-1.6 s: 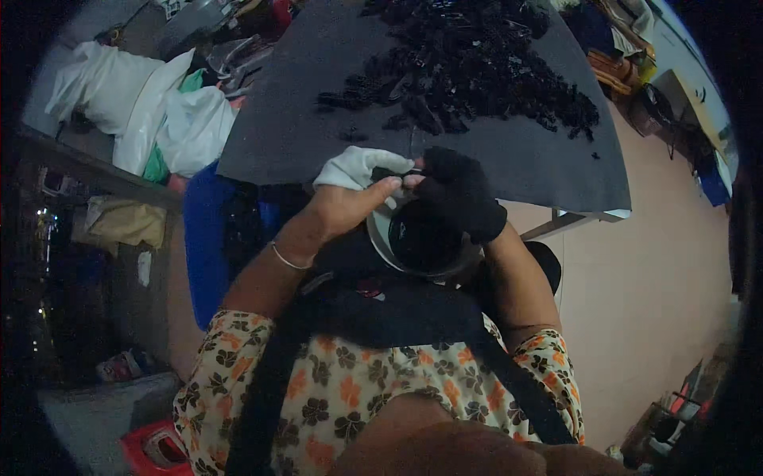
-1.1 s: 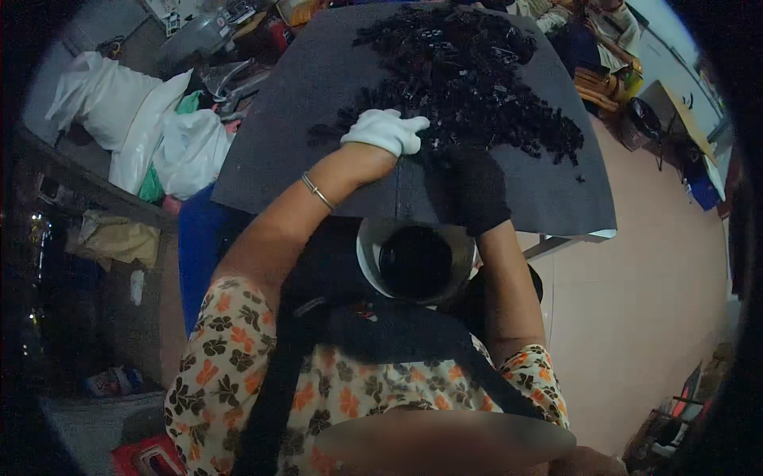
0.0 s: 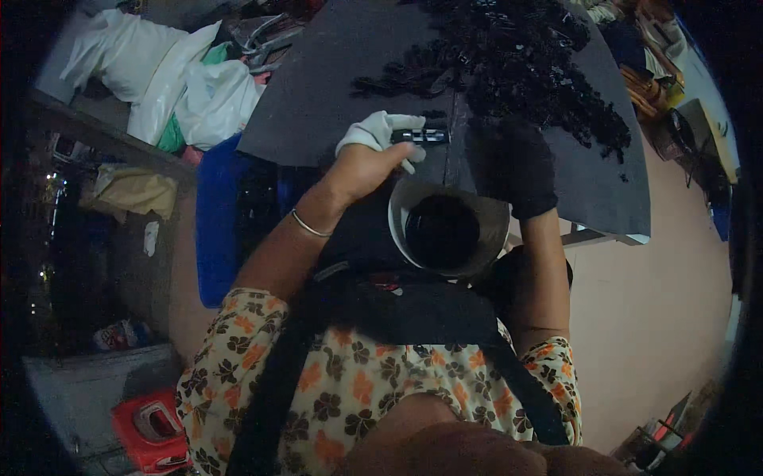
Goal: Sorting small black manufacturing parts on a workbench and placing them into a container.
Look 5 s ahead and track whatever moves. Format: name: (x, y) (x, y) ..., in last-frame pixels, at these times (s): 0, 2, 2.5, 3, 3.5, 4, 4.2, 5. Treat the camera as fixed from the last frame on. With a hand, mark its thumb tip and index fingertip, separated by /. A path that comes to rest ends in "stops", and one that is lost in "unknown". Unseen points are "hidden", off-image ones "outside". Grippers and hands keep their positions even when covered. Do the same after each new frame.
black plastic clip: (421, 137) (423, 172) hidden hidden hidden hidden hidden hidden
black plastic clip: (372, 86) (372, 86) (385, 90) (396, 94) (429, 136) (427, 125) (445, 145) (427, 174)
left hand: (413, 148)/(420, 126) (417, 174)/(421, 158) (375, 89)/(376, 70) (401, 103)/(397, 89) (423, 143)/(438, 114) (425, 142)/(432, 115) (432, 154)/(444, 125) (419, 175)/(431, 146)
right hand: (493, 140)/(492, 125) (443, 165)/(451, 150) (468, 147)/(478, 123) (472, 150)/(477, 123) (453, 167)/(450, 151) (463, 156)/(461, 144) (458, 152)/(461, 134) (440, 184)/(446, 169)

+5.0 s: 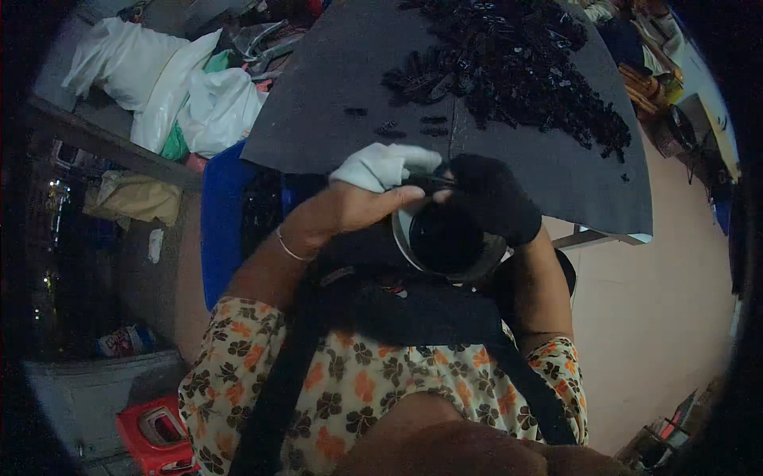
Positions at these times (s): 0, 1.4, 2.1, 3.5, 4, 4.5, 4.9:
black plastic clip: hidden (397, 89) (397, 89) (410, 89) (420, 94) (423, 134) (416, 143)
left hand: (419, 185)/(430, 155) (400, 138)/(422, 129) (407, 154)/(420, 132) (395, 90)/(403, 78) (405, 105)/(412, 86) (411, 144)/(415, 124) (410, 149)/(417, 122)
right hand: (441, 193)/(447, 177) (448, 166)/(443, 141) (456, 159)/(458, 150) (432, 133)/(432, 117) (446, 144)/(447, 125) (447, 164)/(443, 142) (448, 168)/(442, 151)

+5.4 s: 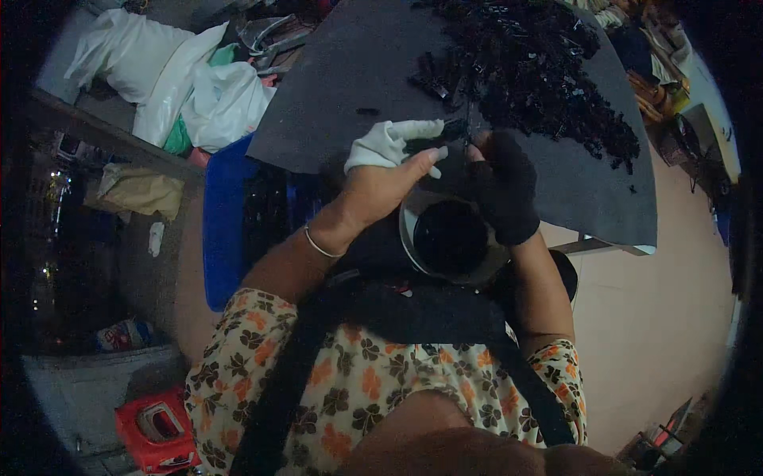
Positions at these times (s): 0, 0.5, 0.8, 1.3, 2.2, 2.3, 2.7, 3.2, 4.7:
black plastic clip: (438, 137) (422, 171) (414, 180) hidden hidden hidden hidden hidden hidden
black plastic clip: hidden hidden hidden hidden hidden hidden (450, 102) (463, 147) (438, 180)
left hand: (434, 155)/(437, 130) (427, 177)/(434, 162) (412, 183)/(416, 170) (390, 168)/(389, 136) (471, 103)/(463, 94) (472, 107)/(465, 96) (452, 104)/(455, 92) (451, 138)/(467, 133) (424, 186)/(439, 169)
right hand: (470, 157)/(473, 145) (451, 196)/(444, 180) (441, 200)/(431, 187) (439, 203)/(437, 180) (491, 155)/(492, 137) (488, 161)/(489, 141) (491, 168)/(493, 147) (476, 170)/(476, 156) (447, 186)/(452, 165)

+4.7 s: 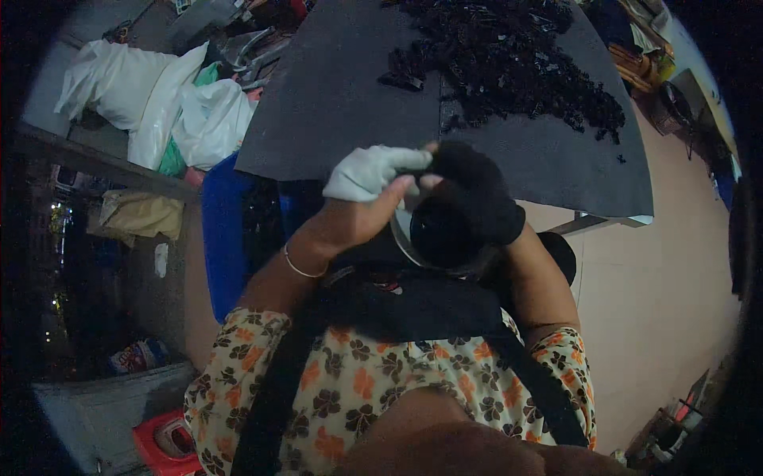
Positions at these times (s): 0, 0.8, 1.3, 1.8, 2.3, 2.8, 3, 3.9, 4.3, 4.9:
black plastic clip: (401, 82) (414, 90) (428, 136) (426, 150) (426, 136) (423, 153) (415, 160) hidden hidden hidden
black plastic clip: hidden hidden hidden hidden hidden hidden hidden hidden (417, 109) (428, 138)
left hand: (405, 177)/(418, 159) (399, 97)/(398, 84) (422, 148)/(429, 127) (429, 159)/(433, 135) (423, 151)/(427, 132) (418, 164)/(421, 143) (413, 171)/(416, 152) (410, 75)/(416, 58) (413, 116)/(423, 97) (430, 149)/(438, 121)
right hand: (429, 175)/(433, 154) (465, 137)/(468, 122) (453, 154)/(456, 142) (450, 175)/(447, 167) (459, 149)/(458, 139) (437, 158)/(444, 132) (430, 172)/(436, 147) (450, 139)/(454, 121) (446, 138)/(455, 123) (456, 150)/(451, 139)

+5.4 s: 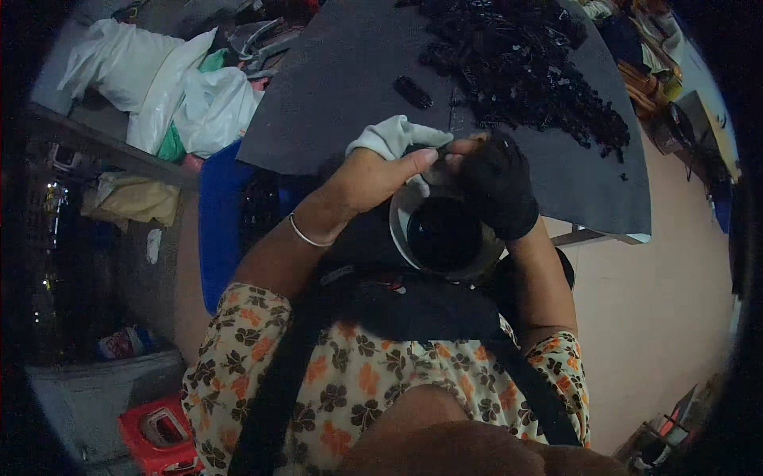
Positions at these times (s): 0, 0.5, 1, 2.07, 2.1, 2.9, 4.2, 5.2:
black plastic clip: (439, 154) (434, 167) (456, 180) hidden hidden hidden hidden hidden
black plastic clip: (412, 92) (412, 92) hidden (431, 141) (432, 141) (445, 136) hidden hidden
black plastic clip: hidden hidden hidden hidden hidden hidden (437, 85) (449, 116)
left hand: (434, 158)/(443, 141) (430, 174)/(439, 151) (413, 99)/(410, 98) (432, 156)/(444, 133) (432, 155)/(444, 133) (433, 161)/(447, 133) (426, 87)/(442, 70) (446, 127)/(453, 111)
right hand: (457, 171)/(453, 161) (446, 179)/(452, 155) (490, 133)/(489, 112) (457, 162)/(457, 149) (458, 162)/(458, 148) (444, 153)/(446, 156) (480, 133)/(476, 114) (471, 148)/(471, 130)

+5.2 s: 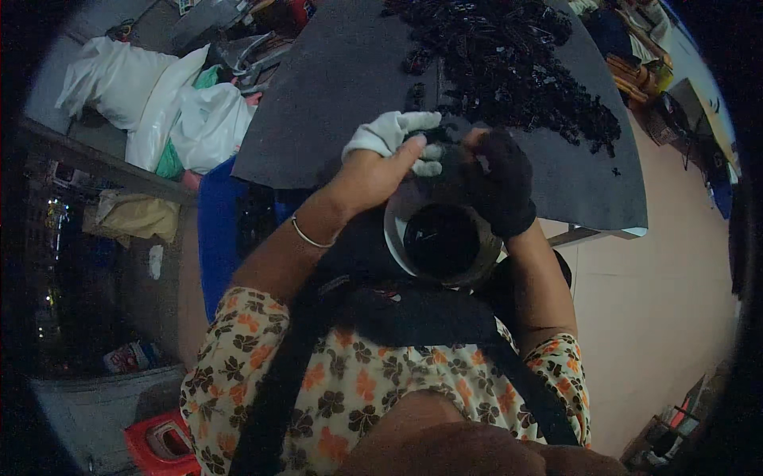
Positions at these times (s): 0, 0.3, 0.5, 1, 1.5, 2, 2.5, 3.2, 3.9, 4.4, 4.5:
black plastic clip: (436, 133) (421, 167) (413, 186) (419, 212) hidden hidden hidden hidden hidden hidden hidden
black plastic clip: hidden (424, 129) (424, 129) (424, 129) (432, 120) (421, 168) (434, 164) hidden hidden hidden hidden
left hand: (433, 146)/(441, 128) (423, 169)/(432, 154) (414, 186)/(421, 172) (417, 223)/(423, 199) (414, 132)/(425, 116) (405, 151)/(425, 153) (410, 173)/(420, 152) (385, 205)/(392, 184) (367, 136)/(365, 113) (405, 122)/(409, 105) (397, 121)/(403, 103)
right hand: (460, 165)/(459, 146) (442, 193)/(434, 175) (440, 211)/(431, 200) (431, 221)/(439, 201) (433, 164)/(435, 147) (443, 191)/(437, 176) (446, 178)/(450, 169) (422, 176)/(418, 167) (480, 154)/(481, 131) (473, 160)/(470, 147) (469, 158)/(462, 145)

